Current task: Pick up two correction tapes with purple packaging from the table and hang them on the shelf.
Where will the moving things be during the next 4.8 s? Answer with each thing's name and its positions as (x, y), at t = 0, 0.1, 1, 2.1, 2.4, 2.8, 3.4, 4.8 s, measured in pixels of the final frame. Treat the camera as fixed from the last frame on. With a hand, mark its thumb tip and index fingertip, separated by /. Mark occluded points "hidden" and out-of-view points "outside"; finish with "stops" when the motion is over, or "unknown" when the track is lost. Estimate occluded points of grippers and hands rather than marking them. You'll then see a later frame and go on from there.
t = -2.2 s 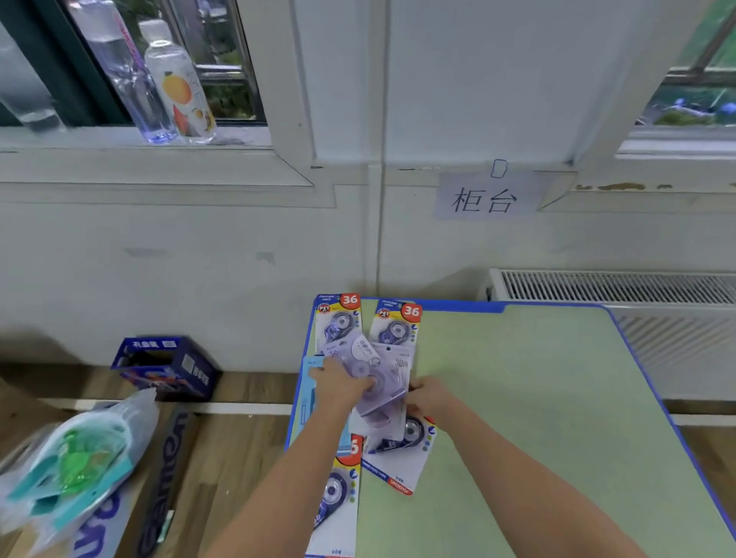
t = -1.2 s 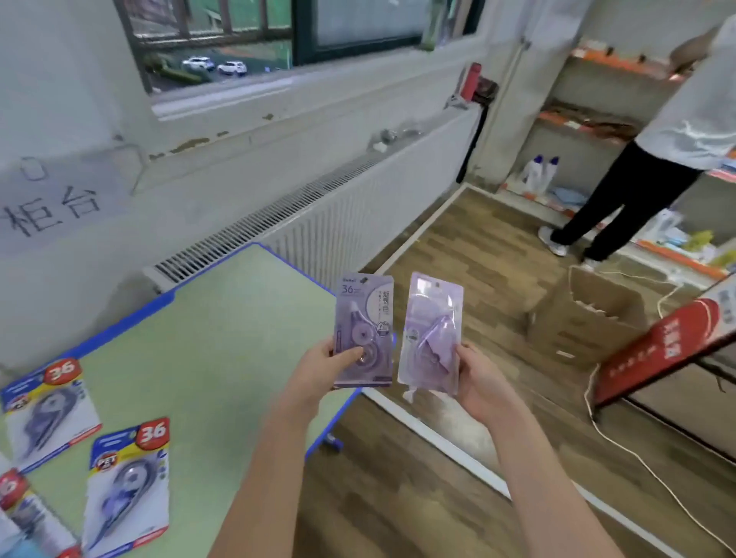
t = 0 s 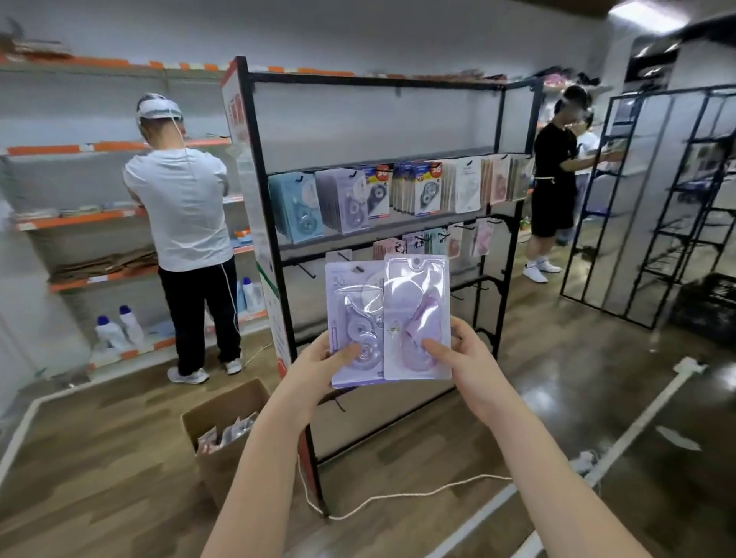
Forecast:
purple 36 correction tape pack: (355, 323) (365, 303) (374, 218) (358, 199) stops
lilac 30m correction tape pack: (416, 318) (419, 299) (426, 228) (403, 235) (406, 238) (409, 247) (374, 290) (345, 279)
left hand: (361, 344)/(364, 329) (370, 323)/(373, 310) (382, 230)/(374, 227) (361, 213)/(359, 209) (355, 217)/(355, 218) (360, 239)/(361, 240) (352, 306)/(346, 308) (338, 318)/(331, 324)
right hand: (418, 341)/(427, 318) (421, 322)/(430, 301) (432, 241)/(429, 233) (406, 247)/(408, 237) (409, 250)/(410, 240) (414, 258)/(413, 252) (381, 298)/(381, 293) (349, 281)/(350, 288)

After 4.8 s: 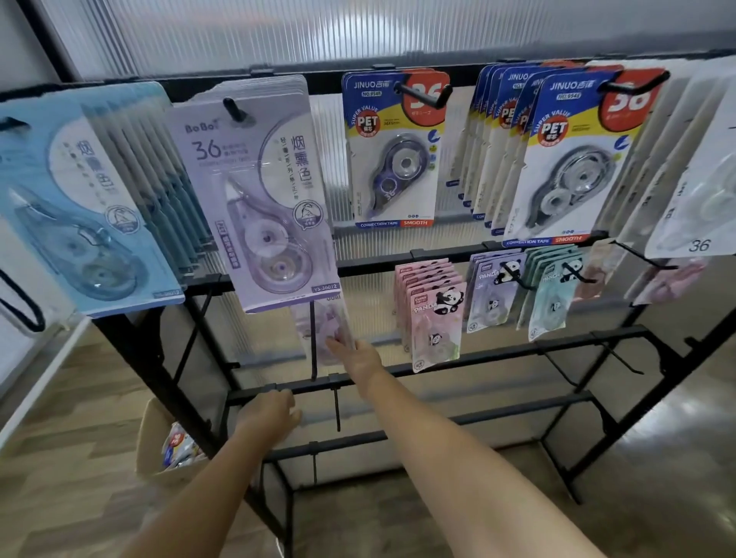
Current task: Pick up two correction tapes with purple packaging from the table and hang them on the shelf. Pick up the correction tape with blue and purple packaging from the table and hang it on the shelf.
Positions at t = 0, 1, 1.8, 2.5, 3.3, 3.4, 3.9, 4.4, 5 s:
lilac 30m correction tape pack: (323, 330) hidden hidden hidden hidden hidden hidden (308, 320) (308, 320)

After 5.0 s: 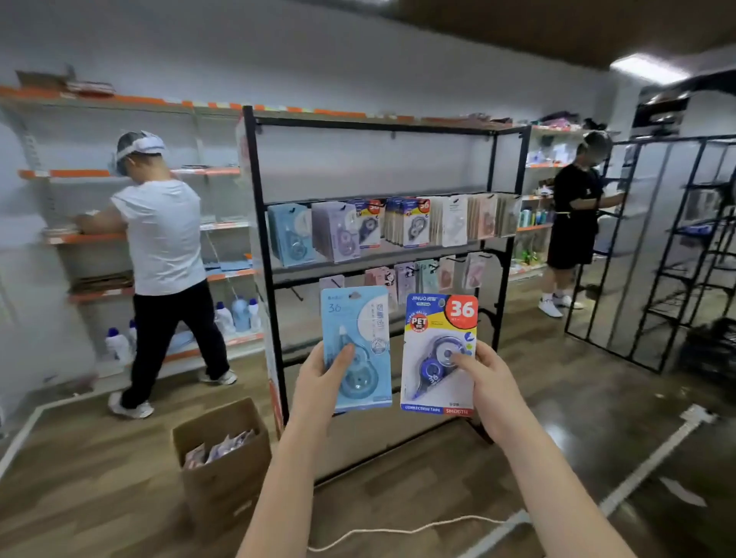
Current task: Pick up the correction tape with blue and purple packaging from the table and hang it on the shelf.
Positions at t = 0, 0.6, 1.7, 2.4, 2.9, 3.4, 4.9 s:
light blue correction tape pack: (357, 349) (418, 283) (382, 236) (378, 242) (375, 258) (348, 270) (295, 235)
blue PET 36 correction tape pack: (439, 353) (456, 286) (385, 230) (381, 227) (368, 225) stops
left hand: (353, 344)/(355, 339) (410, 287)/(411, 284) (375, 242)/(368, 241) (373, 248)/(367, 246) (370, 264)/(363, 263) (345, 273)/(338, 273) (292, 280)/(291, 282)
right hand: (446, 354)/(444, 344) (461, 290)/(460, 284) (386, 226)/(387, 225) (384, 222)/(383, 222) (371, 246)/(374, 250) (350, 295)/(343, 292) (323, 315)/(319, 314)

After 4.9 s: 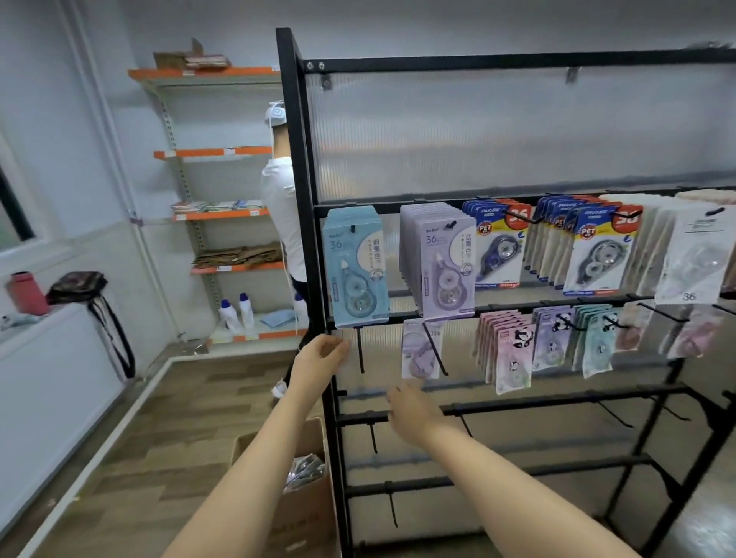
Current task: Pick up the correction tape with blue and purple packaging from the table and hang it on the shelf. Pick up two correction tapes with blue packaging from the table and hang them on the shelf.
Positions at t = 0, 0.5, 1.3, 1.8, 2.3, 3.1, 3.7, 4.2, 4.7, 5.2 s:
blue PET 36 correction tape pack: hidden hidden hidden hidden hidden hidden hidden outside (346, 470) (541, 324)
blue PET 36 correction tape pack: hidden hidden hidden hidden hidden hidden hidden outside (461, 545) (646, 361)
left hand: (346, 342)/(347, 343) outside unknown
right hand: (395, 403)/(390, 395) outside/(96, 554) unknown

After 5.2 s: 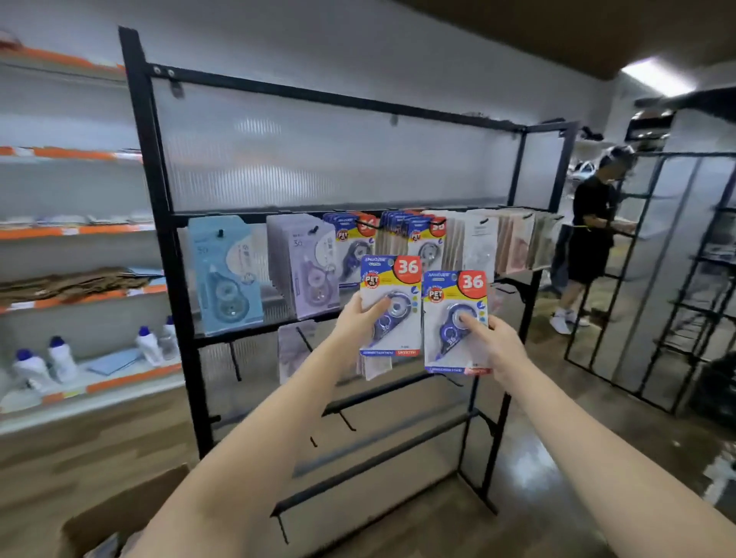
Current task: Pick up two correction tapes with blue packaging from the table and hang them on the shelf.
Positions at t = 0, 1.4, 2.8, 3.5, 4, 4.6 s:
blue PET 36 correction tape pack: (390, 306) (366, 235) hidden hidden hidden hidden
blue PET 36 correction tape pack: (455, 322) (393, 254) hidden hidden hidden hidden
left hand: (392, 296)/(385, 293) (359, 311)/(350, 311) outside unknown
right hand: (459, 318)/(458, 318) (394, 251)/(393, 259) outside unknown

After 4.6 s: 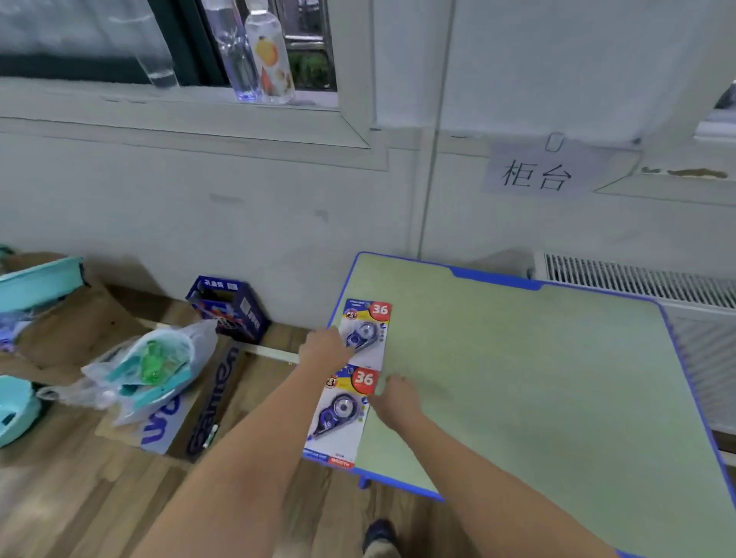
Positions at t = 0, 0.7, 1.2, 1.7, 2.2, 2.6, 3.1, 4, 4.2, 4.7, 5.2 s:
blue PET 36 correction tape pack: (362, 334) (366, 330) (377, 331) (492, 306) hidden hidden hidden hidden hidden hidden hidden
blue PET 36 correction tape pack: (340, 415) (390, 388) (454, 357) (590, 354) hidden hidden hidden hidden hidden hidden hidden
left hand: (349, 346)/(331, 340) (370, 328)/(347, 324) (369, 327)/(368, 333) (481, 299)/(486, 302) unknown
right hand: (369, 390)/(387, 385) (395, 385)/(423, 367) (450, 361)/(462, 363) (580, 375)/(592, 360) unknown

